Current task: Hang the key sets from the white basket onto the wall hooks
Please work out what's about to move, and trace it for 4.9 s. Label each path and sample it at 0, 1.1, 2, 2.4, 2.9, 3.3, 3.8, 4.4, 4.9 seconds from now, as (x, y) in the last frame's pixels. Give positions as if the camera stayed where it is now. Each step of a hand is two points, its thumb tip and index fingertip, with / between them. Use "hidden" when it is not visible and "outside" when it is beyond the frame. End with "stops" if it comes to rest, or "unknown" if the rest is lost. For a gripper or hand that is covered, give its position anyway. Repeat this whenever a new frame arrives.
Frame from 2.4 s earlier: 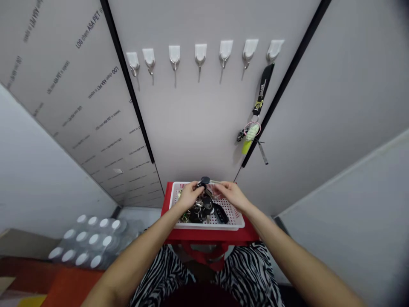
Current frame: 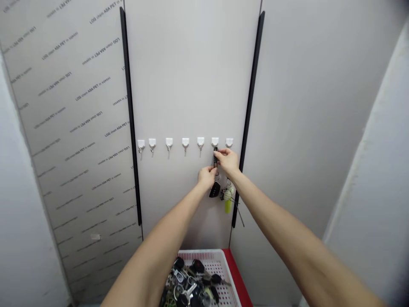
car key fob with leather strap: (215, 175) (211, 176) (208, 180) stops
key bunch with silver clip: hidden hidden hidden hidden (200, 289) (197, 275) (204, 220) (203, 164) (200, 169)
left hand: (216, 169)/(219, 173) (202, 194)/(203, 193) (184, 280)/(190, 273) (186, 284)/(190, 282) (188, 289)/(191, 287) (189, 270)/(192, 271) (201, 217)/(204, 214) (201, 162)/(201, 164) (196, 171)/(197, 171)
right hand: (215, 152)/(217, 153) (214, 174)/(214, 173) (205, 285)/(200, 282) (208, 266)/(202, 266) (206, 279)/(204, 280) (204, 267)/(202, 270) (203, 210)/(201, 209) (201, 151)/(204, 149) (201, 160)/(201, 164)

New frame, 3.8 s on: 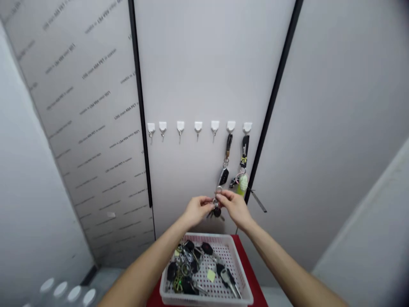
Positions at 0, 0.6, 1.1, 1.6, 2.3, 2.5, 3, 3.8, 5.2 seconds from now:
key bunch with silver clip: (216, 207) (216, 151) (213, 156) stops
black-headed long keys with silver clip: hidden hidden hidden hidden hidden hidden (196, 258) (198, 224) (194, 158)
left hand: (213, 204)/(216, 201) (214, 147)/(215, 150) (209, 157)/(209, 157) (192, 229)/(194, 226) (186, 250)/(189, 246) (183, 249)/(189, 244) (188, 257)/(192, 251) (204, 212)/(205, 213) (187, 214)/(189, 212)
right hand: (216, 197)/(213, 196) (216, 135)/(219, 133) (215, 145)/(215, 150) (207, 228)/(205, 231) (207, 256)/(205, 258) (206, 252)/(204, 252) (202, 245)/(200, 249) (203, 215)/(202, 216) (201, 217)/(199, 215)

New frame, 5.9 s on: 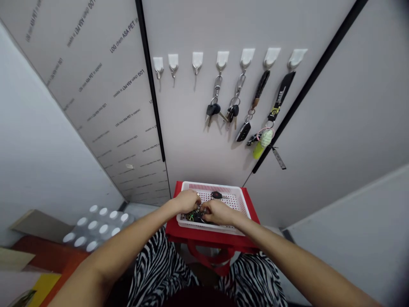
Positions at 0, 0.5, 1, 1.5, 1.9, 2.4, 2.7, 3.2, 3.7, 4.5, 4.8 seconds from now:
brass and silver keys on large ring: (199, 212) (203, 204) (205, 201) (204, 196) (209, 188) (202, 176) (209, 171) (197, 104) (194, 100) stops
left hand: (196, 206)/(200, 206) (202, 202)/(208, 199) (207, 195)/(209, 193) (208, 182)/(209, 183) (209, 184)/(209, 183) (205, 167)/(206, 170) (209, 152)/(209, 156) (198, 82)/(197, 85) (189, 91)/(189, 91) (207, 200)/(210, 196) (207, 202)/(210, 197)
right hand: (205, 217)/(202, 214) (214, 200)/(212, 200) (210, 191)/(211, 192) (206, 190)/(204, 188) (211, 176)/(210, 180) (214, 170)/(210, 167) (212, 152)/(212, 155) (204, 79)/(204, 76) (202, 83)/(197, 82) (219, 200)/(216, 192) (225, 196)/(222, 195)

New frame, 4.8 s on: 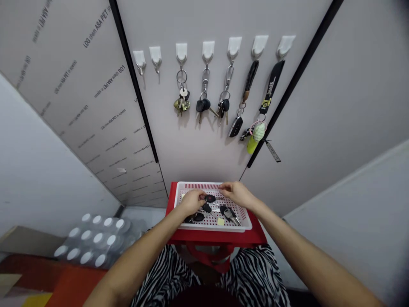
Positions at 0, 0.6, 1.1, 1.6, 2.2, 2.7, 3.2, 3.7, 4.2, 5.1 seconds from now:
black-headed keys on small ring: (229, 213) (229, 213) (222, 213) (212, 198) (192, 188) (187, 192) (192, 170) (165, 108) (156, 76) (159, 87)
left hand: (203, 202)/(206, 197) (208, 201)/(211, 196) (209, 203)/(212, 199) (209, 194)/(210, 191) (197, 179)/(197, 183) (195, 178)/(191, 179) (196, 176)/(196, 165) (160, 99)/(164, 103) (146, 66)/(149, 68) (190, 215)/(195, 213)
right hand: (220, 194)/(218, 194) (216, 198)/(213, 198) (224, 214)/(219, 213) (211, 188)/(210, 191) (200, 182)/(200, 186) (190, 183)/(194, 185) (197, 164)/(199, 169) (166, 95)/(167, 102) (153, 63)/(151, 65) (202, 222)/(200, 223)

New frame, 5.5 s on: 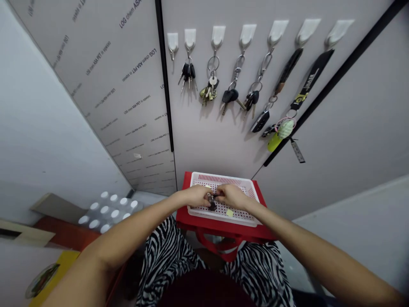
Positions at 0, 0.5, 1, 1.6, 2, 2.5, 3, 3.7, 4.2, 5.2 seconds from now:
black lanyard key set with green charm: (291, 113) (291, 113) (291, 113) (291, 113) (291, 113) (291, 113) (291, 113) (291, 113) (291, 113) (241, 195)
key bunch with silver clip: (254, 90) (254, 90) (254, 90) (254, 90) (254, 90) (254, 90) (254, 90) (254, 90) (254, 90) (286, 29)
small dark keys with metal clasp: (212, 200) (215, 197) (213, 184) (175, 97) (169, 70) (170, 78) (174, 81) stops
left hand: (209, 206)/(215, 199) (210, 195)/(213, 196) (216, 177)/(216, 177) (172, 77)/(171, 78) (165, 50)/(165, 51) (165, 67)/(165, 67) (213, 168)/(210, 169) (283, 114)/(244, 71) (292, 118)/(264, 87) outside/(302, 9)
right hand: (218, 200)/(219, 199) (222, 195)/(221, 197) (217, 180)/(213, 179) (182, 93)/(179, 91) (166, 77)/(164, 67) (170, 82)/(167, 76) (219, 175)/(214, 175) (313, 111)/(360, 65) (316, 98)/(331, 72) (242, 174)/(246, 180)

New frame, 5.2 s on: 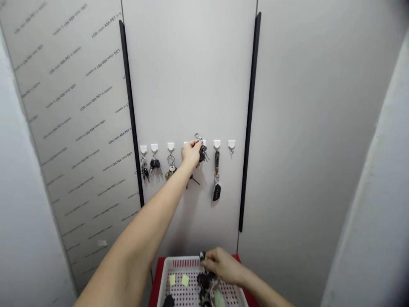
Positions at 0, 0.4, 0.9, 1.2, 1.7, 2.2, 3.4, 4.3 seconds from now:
black lanyard key set with green charm: (210, 288) (217, 302) hidden hidden hidden hidden hidden hidden
car key fob with leather strap: (217, 177) (216, 176) (216, 199) (195, 281) stops
key bunch with silver clip: (202, 149) (197, 277) hidden hidden hidden hidden hidden hidden
black-headed long keys with silver clip: (191, 178) (191, 178) (191, 178) (191, 178) (187, 169) (198, 147) (197, 139) (202, 148)
brass and silver keys on large ring: (171, 169) (171, 169) (171, 167) (168, 165) (165, 222) (164, 295) (164, 295) hidden
left hand: (201, 142)/(204, 145) (198, 271)/(200, 274) (177, 174)/(167, 164) (167, 161)/(167, 159) (167, 217)/(173, 206) (147, 185)/(141, 174) (144, 160)/(146, 160) unknown
right hand: (206, 255)/(211, 262) (215, 166)/(215, 167) (203, 190)/(204, 193) (193, 233)/(191, 237) (186, 161)/(185, 163) (186, 143)/(186, 149) (188, 131)/(189, 136) (193, 141)/(193, 142)

